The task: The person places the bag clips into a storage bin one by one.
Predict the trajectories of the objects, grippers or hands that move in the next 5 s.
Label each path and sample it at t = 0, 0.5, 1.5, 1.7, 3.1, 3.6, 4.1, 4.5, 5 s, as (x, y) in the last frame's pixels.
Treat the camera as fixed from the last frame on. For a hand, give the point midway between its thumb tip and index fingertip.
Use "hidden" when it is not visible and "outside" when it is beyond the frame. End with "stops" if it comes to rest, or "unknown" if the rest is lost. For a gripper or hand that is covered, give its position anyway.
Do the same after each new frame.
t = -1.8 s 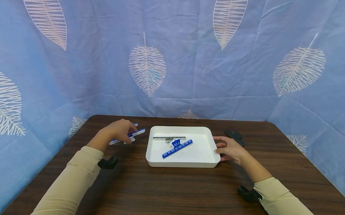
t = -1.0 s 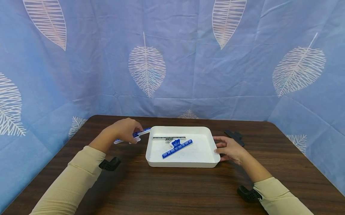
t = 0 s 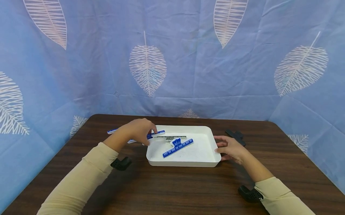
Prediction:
blue piano-key bag clip: (148, 137) (159, 140) (179, 146) (182, 149) (184, 156) stops
left hand: (158, 140) (167, 143) (185, 150) (188, 152) (195, 151) (193, 148) (185, 147) (178, 145) (168, 144)

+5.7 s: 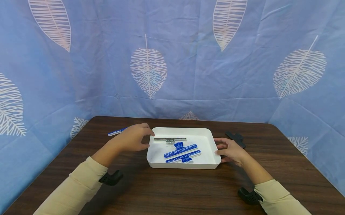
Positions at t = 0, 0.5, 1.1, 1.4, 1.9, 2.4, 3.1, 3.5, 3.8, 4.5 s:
blue and clear piano-key bag clip: (121, 131) (121, 131) (121, 131) (121, 131) (121, 131) (121, 131) (121, 131) (129, 127) (129, 127) (130, 129)
left hand: (156, 142) (149, 139) (141, 135) (138, 134) (135, 133) (134, 132) (136, 129) (136, 128) (136, 129) (136, 133)

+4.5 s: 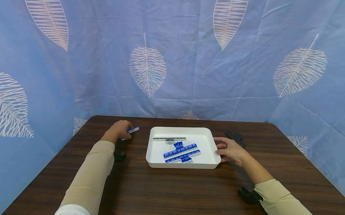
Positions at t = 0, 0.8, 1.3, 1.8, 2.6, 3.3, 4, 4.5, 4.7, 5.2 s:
blue and clear piano-key bag clip: (129, 132) (129, 132) (129, 132) (130, 134) (136, 134) (143, 133) (152, 134) (160, 136) (162, 136) (166, 138)
left hand: (135, 133) (136, 133) (137, 134) (139, 135) (145, 136) (152, 136) (162, 137) (169, 139) (171, 139) (175, 142)

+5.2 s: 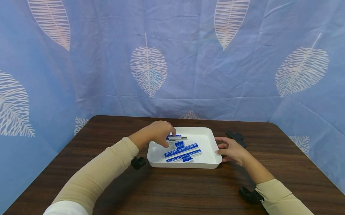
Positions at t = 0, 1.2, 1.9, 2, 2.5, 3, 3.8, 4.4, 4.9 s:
blue and clear piano-key bag clip: (167, 137) (178, 138) (178, 136) (178, 136) (175, 134) stops
left hand: (176, 142) (187, 142) (188, 140) (188, 139) (187, 136) (181, 135) (167, 135) (157, 134) (150, 135)
right hand: (218, 145) (218, 145) (218, 145) (218, 145) (218, 145) (218, 145) (220, 147) (222, 150) (224, 150)

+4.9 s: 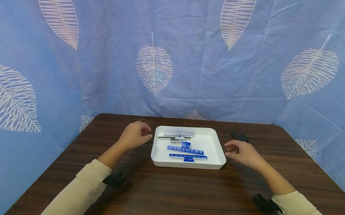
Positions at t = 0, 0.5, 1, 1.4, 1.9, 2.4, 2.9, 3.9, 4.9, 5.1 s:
left hand: (154, 134) (155, 138) (159, 140) stops
right hand: (229, 151) (234, 150) (241, 149) (244, 148) (243, 142) (242, 138) (242, 137) (241, 137) (239, 138) (238, 138)

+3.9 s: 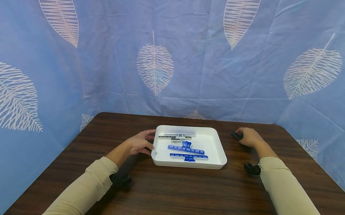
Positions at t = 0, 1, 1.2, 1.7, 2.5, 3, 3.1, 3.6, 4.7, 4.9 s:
black bag clip: (239, 137) (239, 139) (239, 139) (238, 139) (236, 137) (226, 136) (223, 136) (213, 138) (206, 142) (206, 142)
right hand: (242, 137) (240, 138) (239, 138) (239, 138) (234, 136) (226, 136) (224, 136) (214, 138) (206, 140) (206, 140)

